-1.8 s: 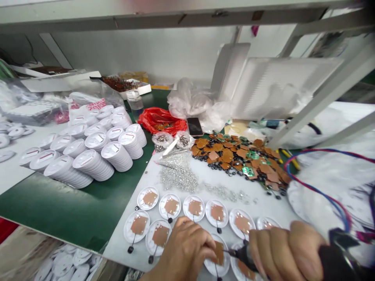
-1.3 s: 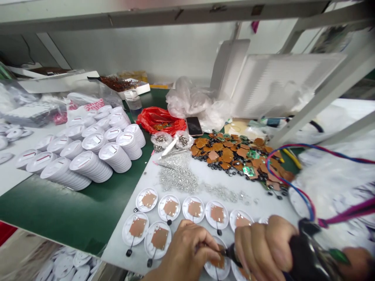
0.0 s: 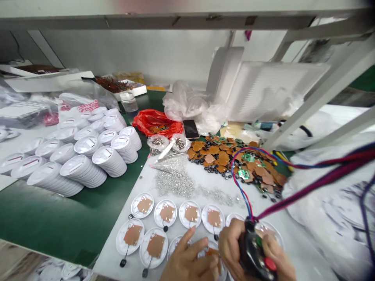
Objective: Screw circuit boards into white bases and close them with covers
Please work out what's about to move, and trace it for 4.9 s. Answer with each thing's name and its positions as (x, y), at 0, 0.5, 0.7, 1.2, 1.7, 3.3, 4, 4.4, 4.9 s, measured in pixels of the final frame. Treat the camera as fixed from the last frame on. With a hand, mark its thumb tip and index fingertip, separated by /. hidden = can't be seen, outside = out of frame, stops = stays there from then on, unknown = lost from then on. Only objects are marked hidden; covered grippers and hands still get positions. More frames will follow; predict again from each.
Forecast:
black electric screwdriver: (252, 250) (231, 186) (239, 190) (262, 206) (273, 217) (272, 258) (244, 190) (245, 188) (253, 190)
left hand: (217, 264)/(216, 272) (217, 259)/(218, 264) (210, 242)/(209, 242) (216, 217)/(210, 218) (219, 226)/(218, 227) (214, 265)/(212, 271) (208, 230)/(210, 229) (210, 197)/(210, 200) (213, 206)/(215, 195)
right hand: (276, 239)/(240, 262) (248, 170)/(226, 183) (263, 175)/(234, 188) (302, 191)/(256, 208) (322, 199)/(269, 217) (301, 249)/(254, 275) (271, 174)/(238, 188) (275, 172)/(240, 186) (287, 169)/(248, 188)

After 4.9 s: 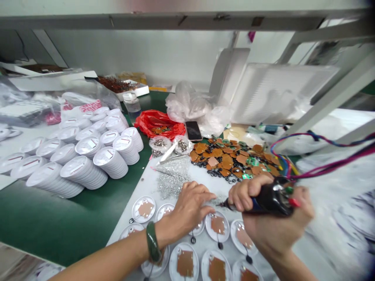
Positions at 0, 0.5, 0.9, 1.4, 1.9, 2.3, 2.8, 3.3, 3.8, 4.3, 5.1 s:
black electric screwdriver: (265, 200) (285, 220) (268, 259) (242, 255) (298, 212) (265, 200) (312, 216) (344, 241) outside outside outside
left hand: (217, 211)/(219, 200) (221, 221)/(219, 222) outside (219, 277)/outside unknown
right hand: (303, 179)/(259, 197) (342, 196)/(280, 215) (289, 234)/(253, 261) (253, 237)/(226, 266) (338, 194)/(289, 208) (286, 183)/(258, 198) (367, 196)/(308, 213) outside/(332, 238) outside unknown

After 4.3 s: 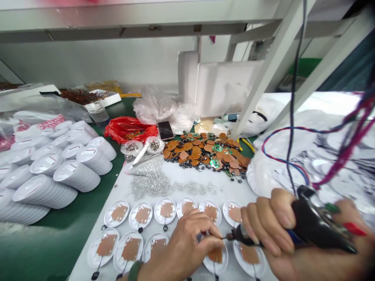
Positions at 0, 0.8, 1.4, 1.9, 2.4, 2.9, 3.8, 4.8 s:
black electric screwdriver: (296, 228) (267, 230) (242, 232) (270, 194) (250, 179) (232, 173) (260, 192) (278, 223)
left hand: (222, 241)/(224, 245) (219, 259)/(217, 254) (215, 256)/(214, 258) (205, 213)/(210, 206) (196, 207)/(199, 198) (200, 196)/(205, 195) (217, 211)/(215, 220) (219, 233)/(218, 240)
right hand: (349, 198)/(296, 231) (287, 207)/(254, 235) (250, 214)/(229, 243) (295, 174)/(258, 197) (265, 160)/(239, 182) (247, 157)/(225, 175) (292, 165)/(258, 191) (317, 203)/(265, 229)

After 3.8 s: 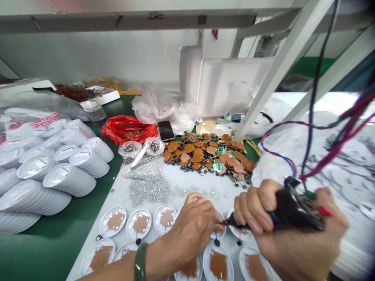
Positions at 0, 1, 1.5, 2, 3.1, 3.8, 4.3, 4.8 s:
black electric screwdriver: (280, 213) (304, 254) hidden hidden (250, 196) (278, 217) (265, 245) (242, 246)
left hand: (222, 222)/(220, 232) (225, 250)/(223, 255) (221, 272)/(221, 277) (220, 270)/(219, 275) (213, 208)/(210, 212) (218, 222)/(219, 230) (221, 270)/(220, 274) (220, 270)/(219, 275)
right hand: (320, 182)/(278, 213) (354, 232)/(288, 262) unknown

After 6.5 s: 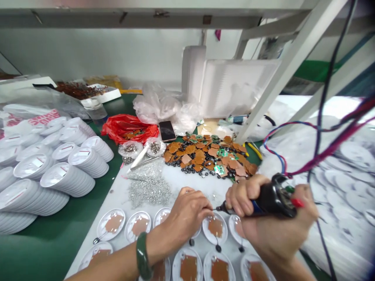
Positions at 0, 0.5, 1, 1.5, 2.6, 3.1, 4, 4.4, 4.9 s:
black electric screwdriver: (267, 201) (339, 235) outside outside (330, 273) (313, 216) (318, 220) (353, 242) (359, 253)
left hand: (213, 210)/(212, 215) (239, 235)/(232, 237) (258, 252)/(251, 258) (262, 264)/(256, 273) outside (259, 279)/(256, 279) (238, 212)/(233, 218) (245, 228)/(240, 232) (249, 238)/(256, 244)
right hand: (305, 178)/(259, 199) outside/(339, 236) outside outside (342, 248)/(300, 270) (365, 204)/(299, 210) outside/(304, 216) outside/(343, 238) outside/(350, 251)

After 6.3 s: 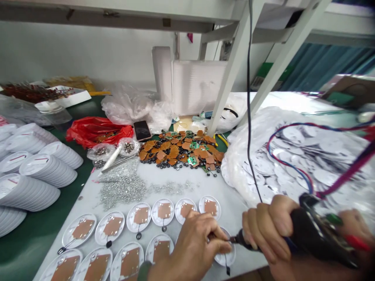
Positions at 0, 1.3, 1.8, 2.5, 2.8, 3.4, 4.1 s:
black electric screwdriver: (305, 236) (267, 231) (283, 240) (308, 248) (285, 241) (258, 232) (301, 248)
left hand: (231, 251)/(226, 247) (228, 250)/(224, 253) (229, 251)/(227, 255) (233, 250)/(230, 259) (233, 263)/(228, 255) (227, 253)/(225, 257) (234, 251)/(230, 256)
right hand: (351, 209)/(294, 241) (281, 210)/(251, 237) (305, 216)/(263, 245) (361, 231)/(302, 255) (309, 216)/(267, 245) (269, 214)/(243, 239) (344, 235)/(281, 257)

